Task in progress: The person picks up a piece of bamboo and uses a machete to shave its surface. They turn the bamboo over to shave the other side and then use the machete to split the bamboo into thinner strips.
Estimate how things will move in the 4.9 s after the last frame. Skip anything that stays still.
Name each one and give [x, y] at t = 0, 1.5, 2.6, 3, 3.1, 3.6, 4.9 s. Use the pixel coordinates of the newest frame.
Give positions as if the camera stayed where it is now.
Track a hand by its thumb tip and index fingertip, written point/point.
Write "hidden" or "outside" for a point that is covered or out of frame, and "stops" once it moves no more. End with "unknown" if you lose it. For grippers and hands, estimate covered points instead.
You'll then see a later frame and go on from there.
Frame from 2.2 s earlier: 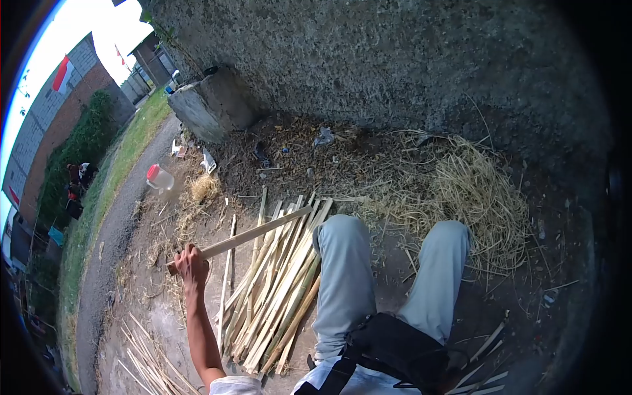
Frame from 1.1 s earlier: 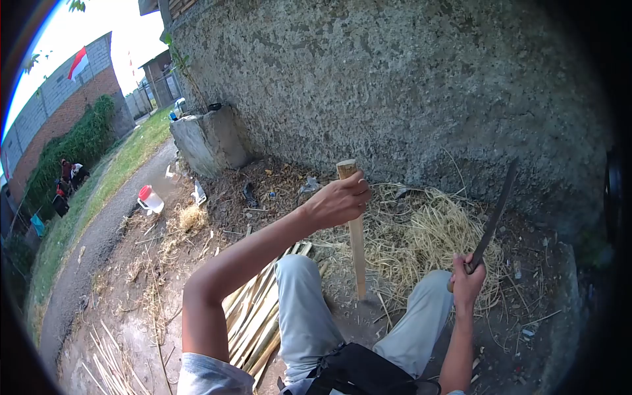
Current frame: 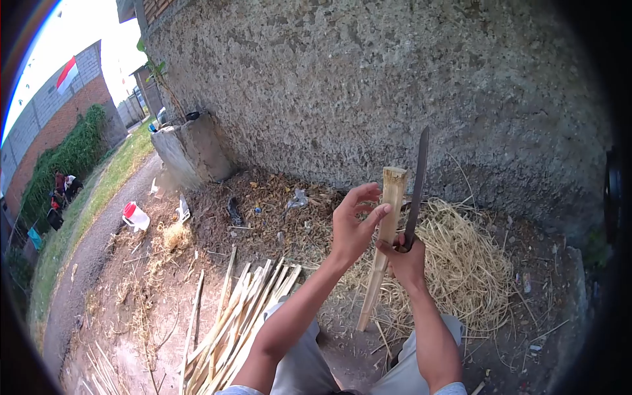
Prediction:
wide split bamboo slat: [383, 247] [370, 257] [369, 259] [370, 259] [373, 258] [381, 251] [386, 247]
machete with wooden handle: [417, 197] [406, 211] [406, 213] [407, 215] [407, 213] [414, 213] [421, 222]
left hand: [387, 207]/[377, 189] [367, 202]/[363, 189] [353, 199]/[355, 190] [356, 196]/[358, 190] [357, 192]/[357, 193] [325, 184]/[331, 191] [382, 235]/[382, 233]
right hand: [378, 244]/[399, 246] [365, 260]/[389, 263] [365, 261]/[387, 267] [365, 263]/[388, 268] [364, 263]/[387, 268] [374, 255]/[395, 262] [380, 251]/[399, 257]

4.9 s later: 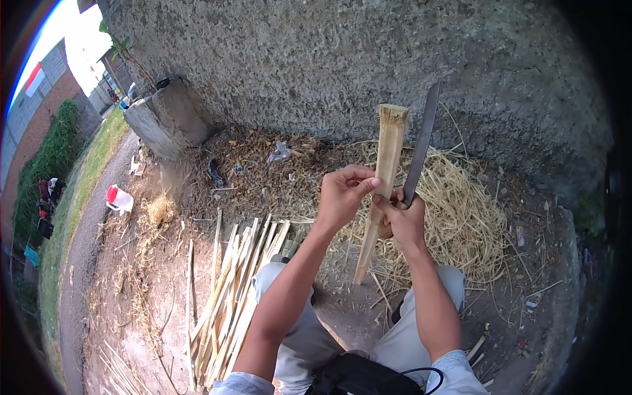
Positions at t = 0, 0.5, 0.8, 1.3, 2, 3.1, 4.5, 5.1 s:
wide split bamboo slat: [381, 193] [382, 192] [389, 191] [431, 187] [402, 186] [363, 185] [338, 189] [352, 190]
machete with wooden handle: [418, 164] [415, 171] [425, 169] [469, 195] [471, 202] [454, 202] [396, 190] [415, 187]
left hand: [376, 179]/[375, 177] [366, 168]/[369, 174] [334, 153]/[334, 150] [354, 223]/[348, 203] [317, 180]/[320, 185] [246, 162]/[265, 180] [351, 161]/[346, 177] [369, 164]/[363, 187]
right hand: [375, 198]/[396, 203] [377, 198]/[398, 201] [386, 195]/[407, 197] [494, 177]/[489, 187] [493, 188]/[486, 200] [472, 183]/[470, 194] [404, 195]/[394, 202] [417, 193]/[409, 196]

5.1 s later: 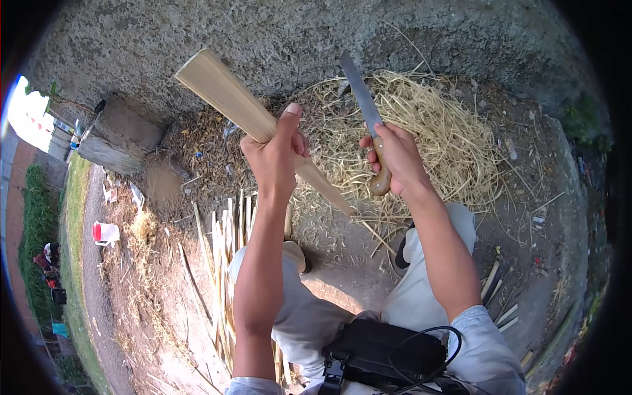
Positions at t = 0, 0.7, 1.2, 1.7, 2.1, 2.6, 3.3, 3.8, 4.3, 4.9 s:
wide split bamboo slat: [282, 148] [279, 150] [259, 148] [250, 158] [252, 157] [260, 156] [245, 155] [242, 161] [247, 153] [263, 142]
machete with wooden handle: [372, 118] [367, 124] [356, 133] [308, 171] [296, 169] [292, 152] [283, 158] [282, 166] [326, 152] [310, 115]
left hand: [295, 108]/[296, 139] [282, 105]/[284, 129] [214, 109]/[234, 110] [211, 105]/[224, 110] [200, 96]/[227, 110] [218, 92]/[247, 113] [207, 103]/[235, 117] [191, 115]/[224, 122] [179, 125]/[229, 112] [245, 102]/[234, 106]
right hand: [377, 125]/[368, 131] [367, 129]/[361, 138] [352, 140]/[351, 154] [322, 180]/[316, 196] [315, 181]/[306, 192] [309, 181]/[300, 194] [297, 193]/[293, 201] [299, 195]/[297, 204] [317, 171]/[317, 180] [328, 152]/[325, 166]

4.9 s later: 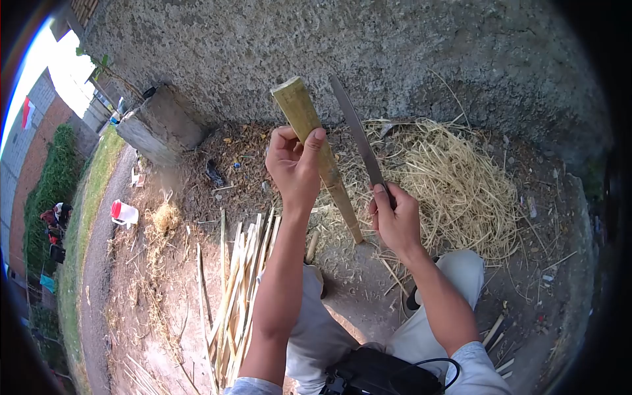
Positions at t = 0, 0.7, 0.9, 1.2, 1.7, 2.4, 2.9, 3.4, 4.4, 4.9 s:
wide split bamboo slat: [328, 170] [291, 168] [300, 166] [325, 177] [316, 202] [304, 206] [300, 213] [304, 212] [331, 210] [327, 217]
machete with wooden handle: [366, 154] [360, 182] [367, 179] [348, 183] [344, 204] [335, 220] [319, 211] [324, 215] [341, 208] [350, 219]
left hand: [320, 132]/[308, 133] [244, 98]/[257, 85] [231, 81]/[261, 91] [279, 81]/[297, 96] [271, 101]/[296, 116] [242, 113]/[267, 134] [226, 123]/[251, 146] [233, 123]/[260, 146] [272, 119]/[295, 144] [255, 126]/[275, 167]
right hand: [377, 190]/[371, 201] [356, 203]/[359, 216] [361, 197]/[363, 212] [357, 208]/[350, 221] [351, 229]/[343, 239] [340, 241]/[339, 251] [326, 238]/[323, 251] [322, 243]/[325, 254] [336, 241]/[337, 250] [349, 240]/[351, 250]

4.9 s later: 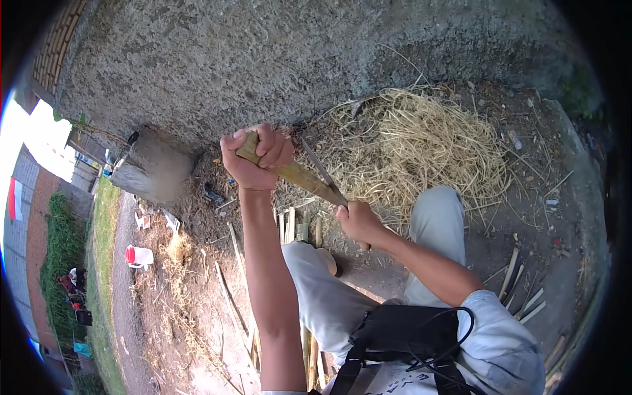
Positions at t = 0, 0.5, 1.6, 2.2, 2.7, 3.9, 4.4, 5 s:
wide split bamboo slat: [301, 179] [286, 161] [280, 160] [286, 154] [292, 145] [290, 148] [292, 145] [290, 154]
machete with wooden handle: [334, 189] [326, 170] [350, 167] [377, 162] [378, 161] [375, 161] [335, 169] [326, 172]
left hand: [234, 129]/[255, 154] [211, 113]/[234, 114] [229, 114]/[261, 122] [251, 111]/[249, 97] [266, 99]/[246, 92] [269, 103]/[250, 96] [277, 109]/[269, 109] [267, 107]/[271, 120]
right hand: [338, 206]/[344, 215] [341, 184]/[345, 191] [342, 180]/[346, 180] [366, 160]/[369, 163] [369, 157]/[371, 159] [364, 160]/[366, 161] [345, 185]/[343, 179] [338, 182]/[337, 193]

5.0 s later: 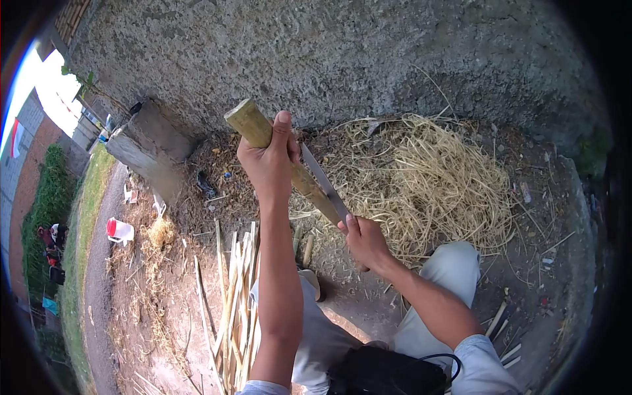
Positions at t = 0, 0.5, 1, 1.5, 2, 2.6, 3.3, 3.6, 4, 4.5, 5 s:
wide split bamboo slat: [302, 181] [312, 177] [318, 179] [305, 182] [306, 178] [313, 176] [316, 177] [316, 176] [315, 179] [307, 185] [298, 188]
machete with wooden handle: [336, 200] [365, 165] [341, 194] [329, 196] [331, 183] [332, 191] [334, 190] [334, 193] [332, 192] [339, 211] [336, 212]
left hand: [285, 113]/[287, 131] [297, 112]/[300, 130] [302, 111]/[306, 131] [279, 119]/[287, 139] [282, 120]/[289, 141] [295, 117]/[296, 140] [302, 118]/[308, 135] [303, 118]/[301, 135] [299, 120]/[304, 137] [288, 121]/[288, 135] [274, 124]/[274, 142]
right hand: [348, 216]/[342, 225] [365, 207]/[351, 210] [354, 211]/[347, 221] [343, 221]/[341, 231] [347, 212]/[342, 222] [348, 218]/[347, 230] [345, 214]/[348, 226] [345, 219]/[348, 233] [346, 220]/[349, 234] [346, 235]/[350, 245] [349, 239]/[354, 248]

